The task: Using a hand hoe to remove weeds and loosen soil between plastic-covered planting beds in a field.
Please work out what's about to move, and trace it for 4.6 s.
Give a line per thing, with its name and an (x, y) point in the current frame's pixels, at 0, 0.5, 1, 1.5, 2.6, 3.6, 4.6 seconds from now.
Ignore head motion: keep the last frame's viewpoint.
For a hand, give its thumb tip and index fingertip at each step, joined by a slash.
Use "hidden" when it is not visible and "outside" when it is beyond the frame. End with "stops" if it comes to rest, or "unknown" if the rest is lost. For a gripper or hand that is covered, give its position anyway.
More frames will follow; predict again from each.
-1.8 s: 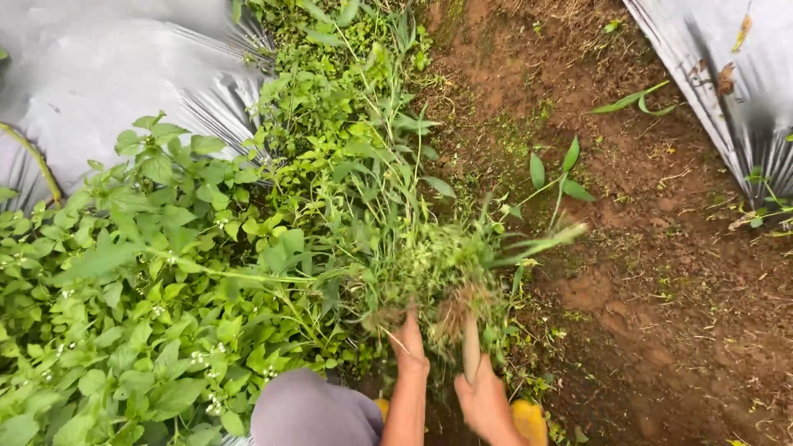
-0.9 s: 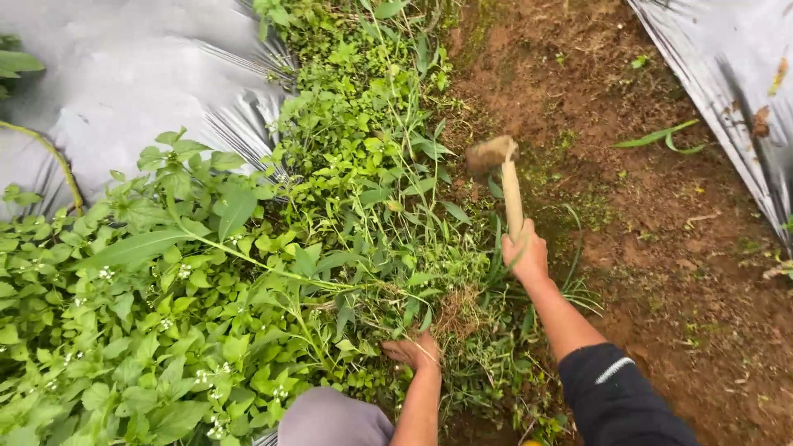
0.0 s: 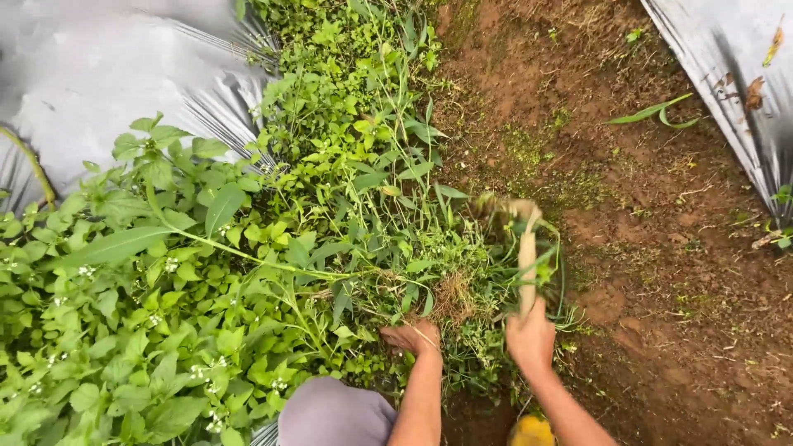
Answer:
hand hoe with wooden handle: (528, 258) (524, 265) (526, 237) (496, 348) (509, 299) (499, 313) (508, 409)
bundle of pulled weeds: (428, 270) (427, 267) (424, 263) (430, 273) (426, 280) (432, 284) (443, 308)
left hand: (409, 326)/(385, 335) (425, 325)/(380, 330) (426, 326)/(382, 330) (391, 333)/(381, 338) (419, 324)/(372, 340) (420, 320)/(373, 340) (431, 338)/(408, 348)
right hand: (512, 316)/(524, 303) (508, 316)/(520, 307) (522, 292)/(526, 288) (479, 397)/(489, 376) (498, 348)/(506, 337) (490, 356)/(497, 335) (495, 387)/(504, 370)

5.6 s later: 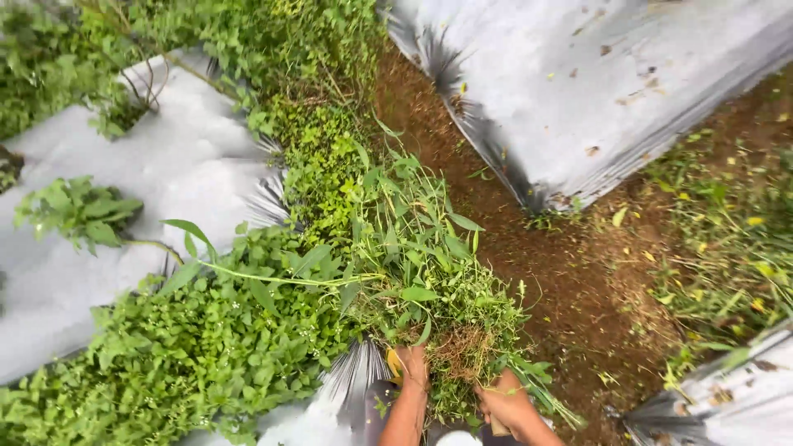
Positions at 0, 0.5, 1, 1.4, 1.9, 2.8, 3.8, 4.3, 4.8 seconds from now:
hand hoe with wooden handle: (496, 419) outside outside outside outside (487, 342) (434, 341) (424, 306) (416, 305)
bundle of pulled weeds: (440, 297) (489, 307) (621, 289) (676, 242) (642, 221) (642, 221) (642, 221) hidden hidden
left hand: (429, 333)/(424, 333) (492, 342)/(486, 334) (662, 315)/(636, 318) (756, 266)/(709, 254) (606, 317)/(593, 303) (358, 427)/(360, 416) (380, 416)/(382, 408) (382, 340)/(381, 332) (385, 331)/(385, 319)
right hand: (476, 388)/(503, 368) (537, 443)/(572, 437) (669, 417)/(669, 428) (771, 353)/(767, 361) (734, 378)/(750, 389) (484, 402)/(499, 393) (442, 388)/(452, 377) (434, 336)/(439, 324) (433, 333)/(435, 320)

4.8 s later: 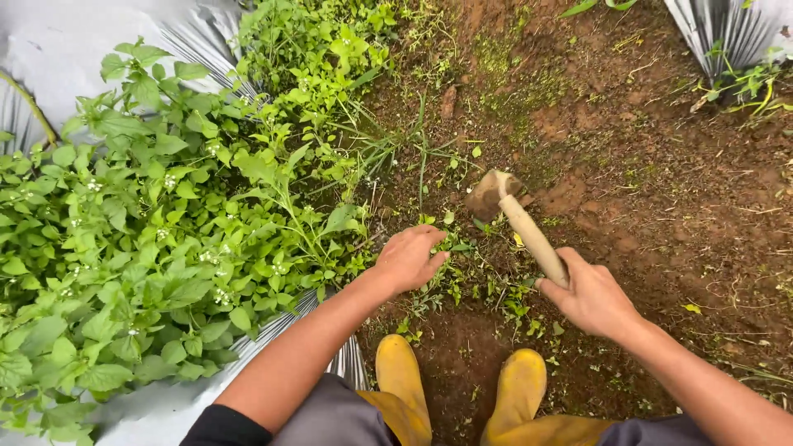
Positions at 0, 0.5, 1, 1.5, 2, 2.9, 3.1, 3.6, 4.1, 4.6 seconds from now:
hand hoe with wooden handle: (524, 225) (553, 211) (514, 224) (505, 297) (517, 192) (523, 224) (520, 262) (505, 307) (523, 305) (519, 324)
left hand: (442, 255)/(446, 237) (460, 257)/(466, 242) (472, 289)/(476, 270) (484, 311)/(485, 262) (486, 323)/(481, 282) (483, 315)/(477, 286) (485, 317)/(477, 286) (469, 326)/(491, 287) (457, 327)/(480, 317) (476, 370)/(500, 331)
right hand: (545, 288)/(552, 267) (548, 259)/(558, 253) (505, 261)/(513, 269) (495, 334)/(499, 345) (513, 224)/(517, 239) (523, 254)/(523, 271) (512, 295)/(509, 313) (497, 342)/(497, 353) (511, 334)/(507, 349) (501, 351)/(499, 368)

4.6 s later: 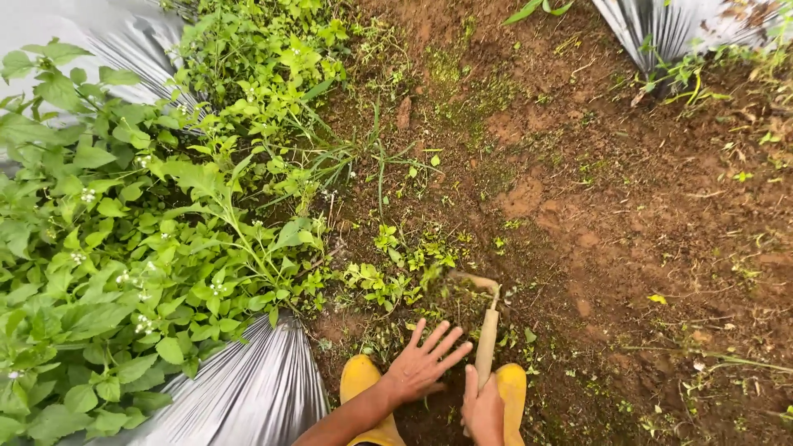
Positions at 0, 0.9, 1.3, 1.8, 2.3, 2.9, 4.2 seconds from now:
hand hoe with wooden handle: (487, 334) (451, 332) (488, 260) (500, 256) (489, 285) (488, 245) (490, 260)
left hand: (447, 390)/(468, 343) (395, 341)/(407, 313) (449, 392)/(472, 361) (414, 337)/(432, 328) (413, 327)/(420, 321) (415, 338)/(424, 307) (411, 341)/(422, 309)
right hand: (471, 365)/(470, 384) (441, 376)/(447, 386) (478, 298)/(482, 307) (490, 303)/(499, 314) (475, 323)/(478, 333) (474, 287)/(479, 298) (470, 297)/(478, 309)

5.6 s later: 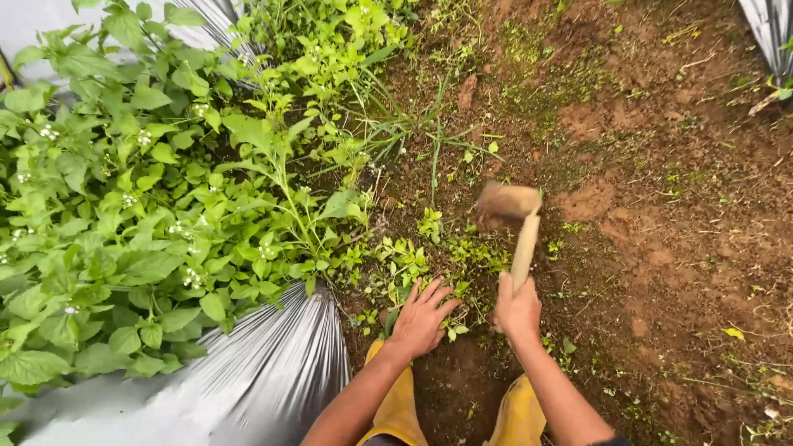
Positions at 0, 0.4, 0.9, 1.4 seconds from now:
hand hoe with wooden handle: (525, 242) (469, 288) (517, 288) (514, 252)
left hand: (448, 332)/(458, 304) (439, 323)/(453, 288) (449, 330)/(459, 277) (449, 333)/(460, 281)
right hand: (502, 276)/(502, 292) (462, 327)/(465, 336) (490, 323)/(488, 331) (507, 282)/(505, 293)

